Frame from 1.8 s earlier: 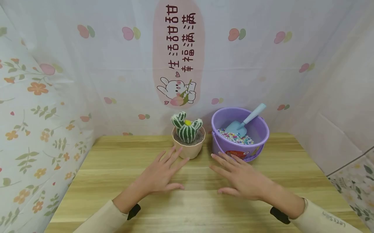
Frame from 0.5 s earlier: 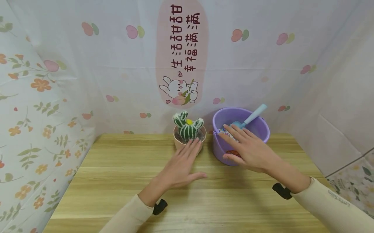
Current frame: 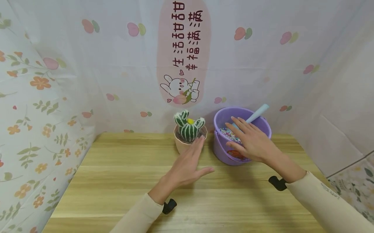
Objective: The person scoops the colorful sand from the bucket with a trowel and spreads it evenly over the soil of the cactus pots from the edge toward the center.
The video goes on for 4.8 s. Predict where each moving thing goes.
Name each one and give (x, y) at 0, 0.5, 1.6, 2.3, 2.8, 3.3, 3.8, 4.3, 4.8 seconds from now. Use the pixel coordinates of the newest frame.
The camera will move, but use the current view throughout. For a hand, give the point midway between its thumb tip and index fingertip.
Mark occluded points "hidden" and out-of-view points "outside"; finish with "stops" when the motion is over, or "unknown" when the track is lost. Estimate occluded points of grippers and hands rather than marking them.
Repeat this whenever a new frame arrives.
light blue plastic trowel: (248, 121) (248, 121) (248, 121) (245, 123) (244, 123) (242, 121) (241, 121) stops
left hand: (211, 153) (217, 150) (221, 142) unknown
right hand: (229, 134) (236, 123) (256, 106) (270, 101) (271, 102) (266, 101) (258, 101) (254, 102) (249, 103)

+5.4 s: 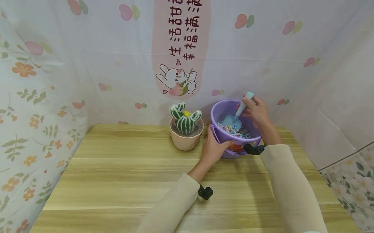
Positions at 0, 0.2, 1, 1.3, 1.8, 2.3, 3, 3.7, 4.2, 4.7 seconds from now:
light blue plastic trowel: (237, 115) (238, 117) (240, 119) (240, 119) (240, 119) (239, 117) (238, 115) (244, 112) (246, 110) (249, 109)
right hand: (245, 97) (244, 99) (246, 100) (245, 101) (248, 101) (251, 100) (254, 99) (266, 97) (271, 96) (275, 98)

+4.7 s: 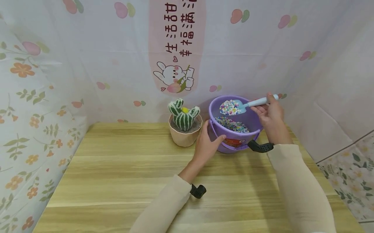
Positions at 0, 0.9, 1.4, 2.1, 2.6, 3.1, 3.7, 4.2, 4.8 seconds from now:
light blue plastic trowel: (247, 105) (246, 108) (242, 111) (235, 117) (230, 122) (224, 129) (219, 135) (220, 139) (221, 143)
left hand: (218, 127) (209, 128) (198, 128) (185, 124) (182, 123) (182, 123) (179, 122) (181, 123) (181, 129)
right hand: (273, 92) (274, 95) (272, 101) (265, 106) (259, 113) (252, 120) (247, 126) (247, 132) (246, 137)

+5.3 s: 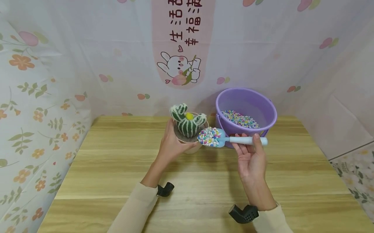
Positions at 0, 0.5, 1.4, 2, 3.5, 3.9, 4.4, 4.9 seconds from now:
light blue plastic trowel: (229, 139) (229, 138) (230, 136) (230, 135) (232, 133) stops
right hand: (256, 134) (256, 132) (256, 127) (255, 126) (257, 124) stops

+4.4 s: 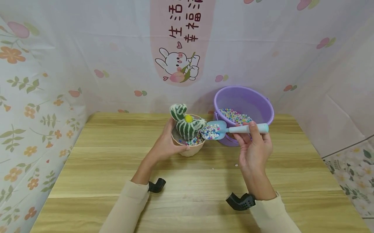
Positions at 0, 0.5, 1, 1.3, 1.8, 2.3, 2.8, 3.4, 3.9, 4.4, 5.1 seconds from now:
light blue plastic trowel: (230, 130) (230, 129) (230, 128) (229, 128) (229, 127) (229, 125) stops
right hand: (255, 122) (255, 120) (254, 120) (253, 119) (252, 118) (252, 118) (250, 119) (250, 117) (251, 117) (250, 117) (247, 117)

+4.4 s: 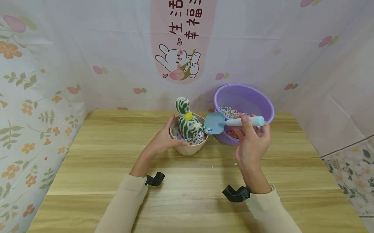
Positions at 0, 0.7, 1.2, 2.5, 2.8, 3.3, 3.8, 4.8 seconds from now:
light blue plastic trowel: (228, 122) (227, 122) (228, 121) (258, 98) (260, 98) (264, 100) (269, 100) (267, 103)
right hand: (250, 116) (248, 116) (249, 115) (287, 85) (286, 83) (286, 83) (286, 82) (277, 85)

